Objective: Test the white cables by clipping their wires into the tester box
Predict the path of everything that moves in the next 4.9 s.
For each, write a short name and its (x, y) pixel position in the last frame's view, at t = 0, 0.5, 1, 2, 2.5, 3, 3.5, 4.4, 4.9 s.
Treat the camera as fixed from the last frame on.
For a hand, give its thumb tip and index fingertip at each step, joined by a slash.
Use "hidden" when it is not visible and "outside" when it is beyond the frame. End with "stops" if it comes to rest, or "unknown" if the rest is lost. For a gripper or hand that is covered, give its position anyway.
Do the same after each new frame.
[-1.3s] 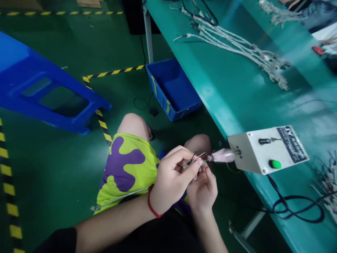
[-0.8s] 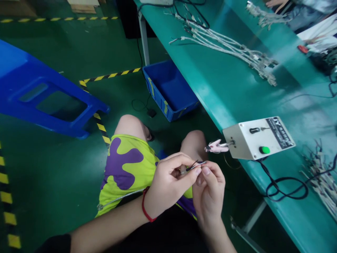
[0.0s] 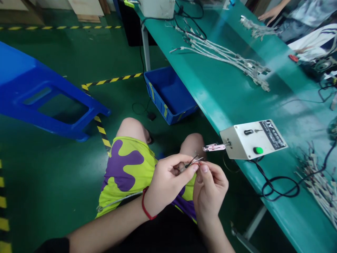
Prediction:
white cable with stripped wires: (141, 193) (148, 180) (152, 174) (151, 174) (151, 174) (144, 184) (144, 190) (152, 175) (154, 171)
left hand: (197, 165)/(197, 167) (196, 151)/(197, 151) (199, 151)/(200, 148) (199, 151)/(200, 150) (199, 151)/(199, 152) (196, 159)/(195, 162) (197, 165)/(197, 167) (197, 149)/(198, 148) (200, 151)/(200, 148)
right hand: (201, 166)/(202, 166) (225, 148)/(212, 148) (222, 148)/(214, 143) (223, 149)/(212, 143) (215, 158)/(204, 155) (200, 156)/(196, 151) (203, 167)/(202, 164) (223, 147)/(213, 145) (222, 147)/(214, 140)

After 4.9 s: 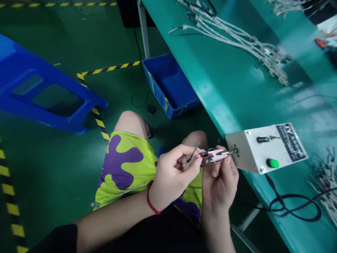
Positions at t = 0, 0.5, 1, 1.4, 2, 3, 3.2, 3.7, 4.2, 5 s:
white cable with stripped wires: (144, 184) (145, 184) (145, 184) (145, 184) (136, 192) (134, 204) (134, 202) (138, 193) (139, 192) (138, 197)
left hand: (200, 160)/(201, 157) (200, 160)/(200, 159) (201, 160)/(200, 159) (200, 161)/(199, 163) (197, 169)/(194, 172) (201, 188)/(201, 189) (201, 188)/(204, 188) (197, 186)/(205, 187) (199, 190)/(207, 193) (200, 187)/(204, 187)
right hand: (227, 156)/(219, 147) (227, 156)/(219, 147) (227, 156)/(218, 146) (229, 163)/(215, 150) (203, 170)/(200, 164) (215, 189)/(215, 181) (209, 186)/(212, 181) (208, 185)/(211, 182) (214, 190)/(212, 187) (212, 182)/(208, 180)

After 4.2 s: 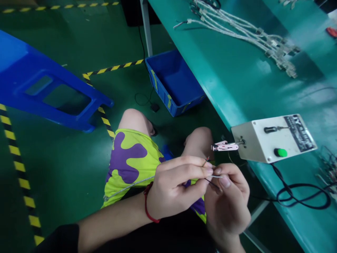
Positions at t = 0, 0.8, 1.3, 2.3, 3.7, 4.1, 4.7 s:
white cable with stripped wires: (151, 178) (150, 183) (149, 176) (157, 169) (194, 154) (189, 157) (151, 181)
left hand: (207, 177)/(216, 178) (208, 174)/(212, 173) (201, 150)/(201, 150) (210, 150)/(207, 153) (199, 154)/(198, 153) (202, 154)/(201, 157) (203, 164)/(204, 164)
right hand: (222, 177)/(220, 174) (219, 170)/(216, 168) (229, 151)/(213, 160) (231, 148)/(224, 140) (224, 160)/(218, 155) (220, 161)/(214, 161) (208, 166)/(208, 162)

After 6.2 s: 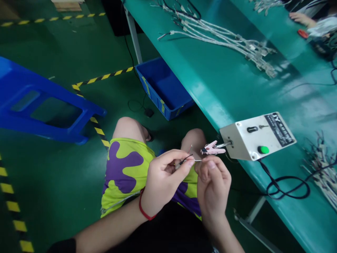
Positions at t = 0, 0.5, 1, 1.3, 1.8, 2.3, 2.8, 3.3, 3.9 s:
white cable with stripped wires: (139, 192) (148, 178) (150, 178) (149, 179) (151, 178) (186, 157) (139, 201) (137, 208) (142, 216)
left hand: (192, 161)/(193, 162) (195, 152)/(195, 153) (199, 154)/(197, 154) (198, 154)/(198, 154) (198, 155)/(198, 158) (195, 153)/(192, 161) (194, 171)/(192, 175) (195, 188)/(198, 188) (198, 192)/(202, 196)
right hand: (210, 160)/(205, 163) (224, 146)/(213, 143) (224, 145)/(213, 142) (225, 146)/(212, 142) (229, 152)/(212, 145) (209, 159)/(194, 160) (203, 172)/(201, 167) (202, 177)/(200, 178) (205, 181)/(204, 183)

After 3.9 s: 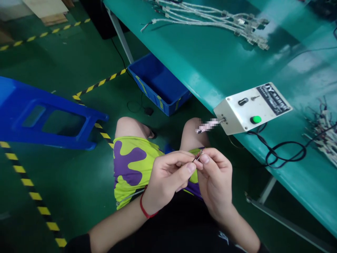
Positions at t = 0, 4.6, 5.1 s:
white cable with stripped wires: (145, 188) (210, 26) (210, 26)

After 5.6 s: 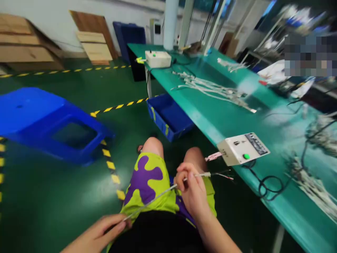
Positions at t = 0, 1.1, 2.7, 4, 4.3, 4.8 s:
white cable with stripped wires: (157, 197) (184, 179) (191, 171) (166, 189) stops
left hand: (124, 224)/(130, 216) (199, 171)/(201, 182) (201, 169)/(194, 170) (202, 162)/(200, 163) stops
right hand: (194, 172)/(182, 173) (207, 178)/(203, 181) (204, 170)/(200, 176) (222, 156)/(213, 153) stops

